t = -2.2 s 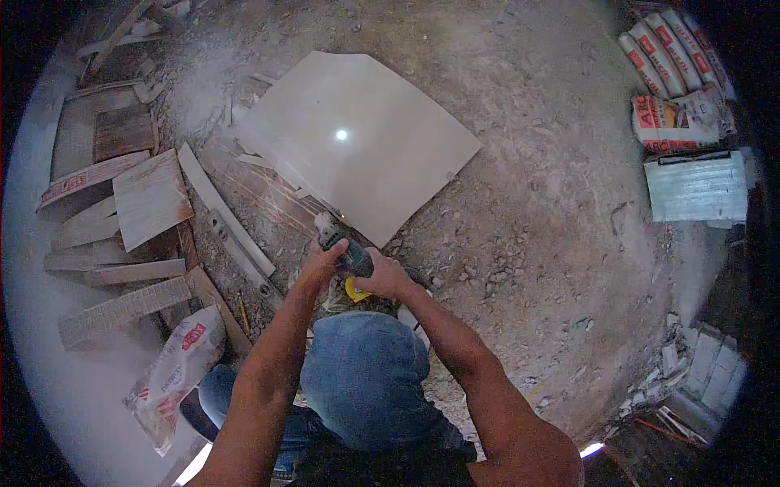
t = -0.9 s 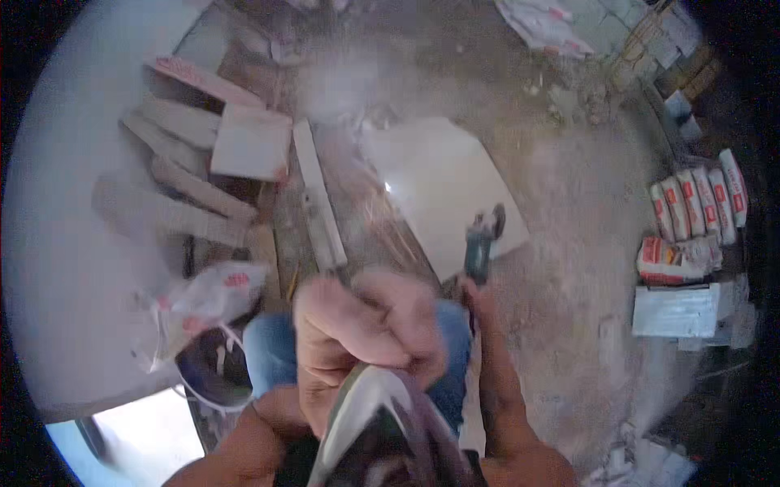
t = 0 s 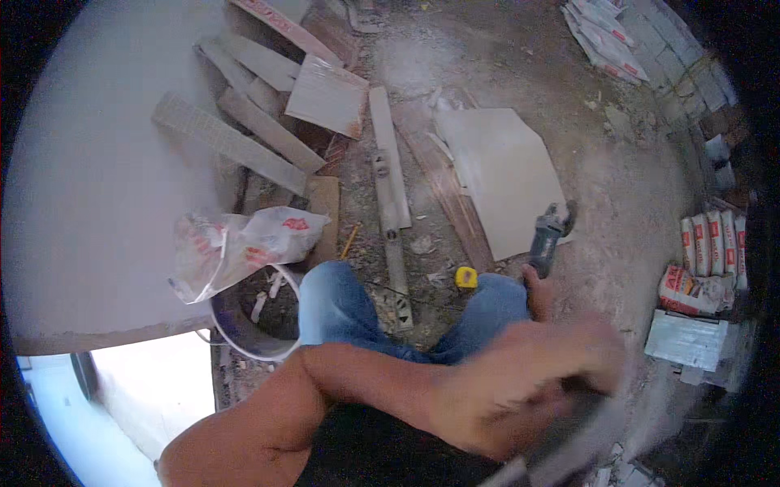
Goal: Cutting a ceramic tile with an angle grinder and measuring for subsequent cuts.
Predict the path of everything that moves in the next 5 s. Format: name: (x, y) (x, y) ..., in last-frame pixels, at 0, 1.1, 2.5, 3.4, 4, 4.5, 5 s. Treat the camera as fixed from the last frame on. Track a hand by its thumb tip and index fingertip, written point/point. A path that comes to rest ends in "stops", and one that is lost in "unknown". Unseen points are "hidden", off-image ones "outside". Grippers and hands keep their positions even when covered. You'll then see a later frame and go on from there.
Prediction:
green angle grinder: (547, 241) (500, 261) (520, 225) (489, 243) (458, 238) stops
left hand: (561, 421)/(568, 399) (483, 466)/(503, 463) (574, 443)/(571, 385) (470, 259)/(472, 248) (468, 244)/(460, 246) (472, 245)/(465, 253) (468, 244)/(461, 254)
right hand: (525, 269)/(531, 270) (495, 296)/(510, 285) (512, 257)/(519, 248) (488, 270)/(496, 258) (460, 270)/(472, 255) stops

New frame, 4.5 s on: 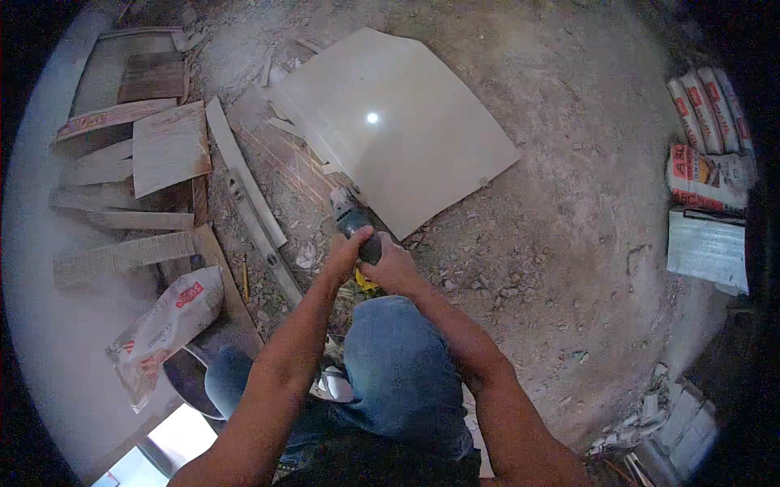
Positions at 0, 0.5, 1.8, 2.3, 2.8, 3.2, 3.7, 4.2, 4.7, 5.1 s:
green angle grinder: (352, 222) (352, 224) (353, 224) (357, 225) (361, 230) (366, 235) (363, 237) (365, 239) stops
left hand: (368, 230)/(368, 239) (364, 229)/(366, 239) (369, 231)/(366, 239) (370, 235)/(372, 247) (378, 241)/(374, 245) (380, 244)/(373, 246) (378, 245)/(376, 255) (382, 249)/(374, 248) (387, 254)/(374, 253) (382, 252)/(368, 251)
right hand: (363, 265)/(382, 240) (361, 264)/(379, 240) (362, 267)/(380, 245) (367, 270)/(384, 249) (369, 274)/(385, 251) (374, 278)/(389, 255) (373, 281)/(389, 258) (372, 284)/(393, 259) (372, 291)/(396, 264) (374, 290)/(397, 263)

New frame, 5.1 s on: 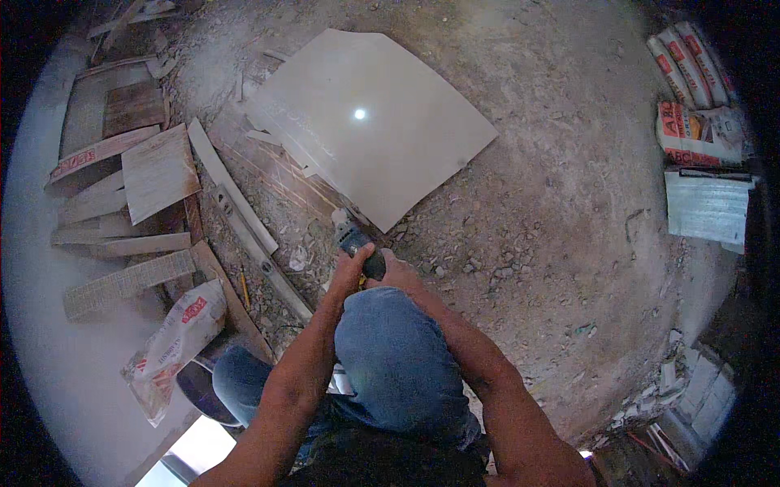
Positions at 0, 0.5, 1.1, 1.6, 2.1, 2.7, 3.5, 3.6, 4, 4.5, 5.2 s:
green angle grinder: (355, 240) (357, 240) (354, 240) (337, 241) (336, 245) (365, 245) (362, 247) (359, 248) (367, 251) (370, 250) (365, 247)
left hand: (369, 247)/(358, 247) (373, 247)/(366, 248) (372, 247)/(363, 249) (348, 245)/(346, 246) (355, 246)/(347, 248) (374, 249)/(372, 258) (375, 250)/(371, 257) (372, 250)/(372, 255) (376, 258)/(365, 265) (386, 257)/(374, 267) (385, 265)/(373, 262)
right hand: (364, 285)/(386, 256) (366, 284)/(388, 259) (362, 286)/(385, 261) (353, 281)/(364, 248) (358, 285)/(367, 246) (377, 290)/(393, 252) (376, 288)/(393, 255) (375, 289)/(392, 255) (381, 288)/(395, 258) stops

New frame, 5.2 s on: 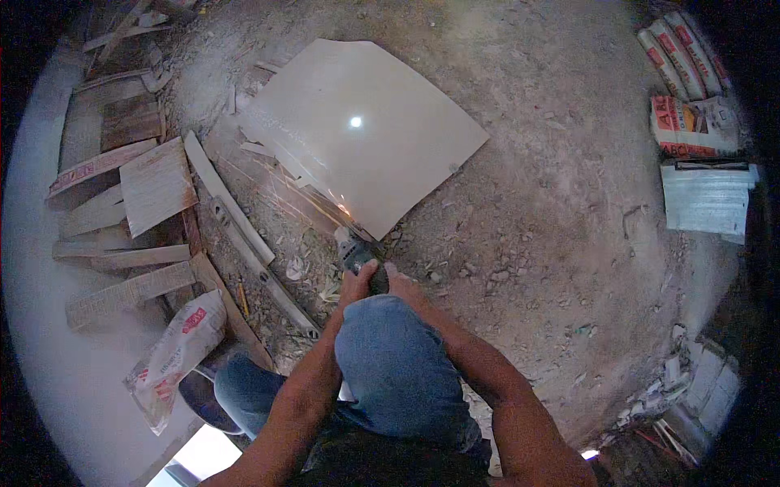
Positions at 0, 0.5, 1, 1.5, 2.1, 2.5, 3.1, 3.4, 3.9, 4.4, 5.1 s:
green angle grinder: (357, 254) (320, 221) (248, 143) (232, 132) (243, 129) stops
left hand: (378, 272)/(366, 269) (322, 242)/(311, 233) (332, 245)/(303, 218) (324, 254)/(299, 223) (330, 257)/(302, 226) (316, 251)/(299, 224) (324, 254)/(300, 224) (325, 249)/(302, 221) (316, 250)/(297, 224) (321, 252)/(300, 223) (322, 253)/(298, 223)
right hand: (379, 291)/(388, 268) (337, 258)/(355, 222) (254, 174)/(271, 148) (241, 158)/(255, 137) (247, 155)/(260, 139) stops

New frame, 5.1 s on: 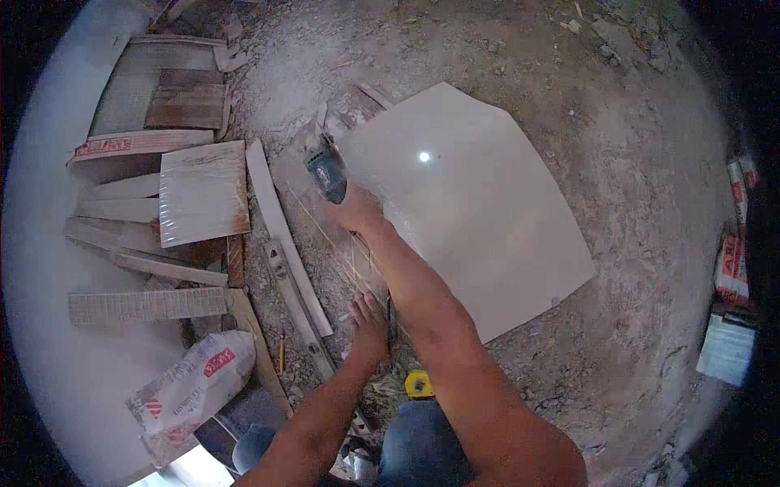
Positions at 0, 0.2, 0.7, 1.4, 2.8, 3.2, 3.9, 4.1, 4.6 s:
green angle grinder: (327, 172) (324, 170) (327, 174) (329, 183) (321, 163) (321, 167) (333, 177) (327, 181) (333, 188)
right hand: (326, 204)/(348, 186) (323, 202)/(346, 184) (326, 209)/(351, 187) (331, 219)/(350, 200) (319, 201)/(344, 184) (319, 202)/(344, 185) (334, 214)/(356, 197) (329, 219)/(350, 200) (335, 223)/(354, 202)

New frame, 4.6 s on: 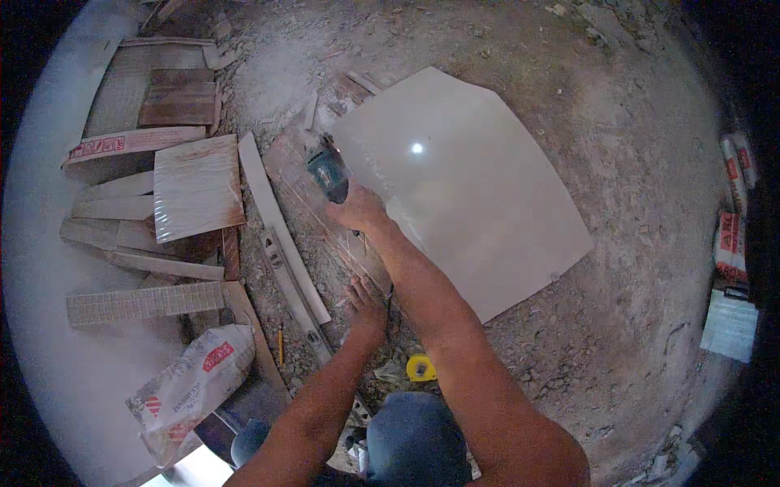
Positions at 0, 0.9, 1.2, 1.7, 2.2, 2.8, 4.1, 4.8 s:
green angle grinder: (328, 173) (332, 177) (334, 179) (332, 179) (336, 185) (338, 186) (344, 194) (334, 196)
left hand: (391, 325)/(362, 281) (394, 319)/(366, 280) (387, 313)/(366, 278) (391, 321)/(362, 279) (395, 324)/(366, 278) (395, 320)/(366, 280) (384, 314)/(367, 277) (375, 309)/(361, 278)
right hand: (331, 207)/(349, 187) (334, 212)/(354, 193) (338, 219)/(357, 198) (335, 217)/(354, 195) (338, 222)/(359, 199) (342, 224)/(361, 203) (348, 230)/(367, 210) (336, 236)/(354, 211)

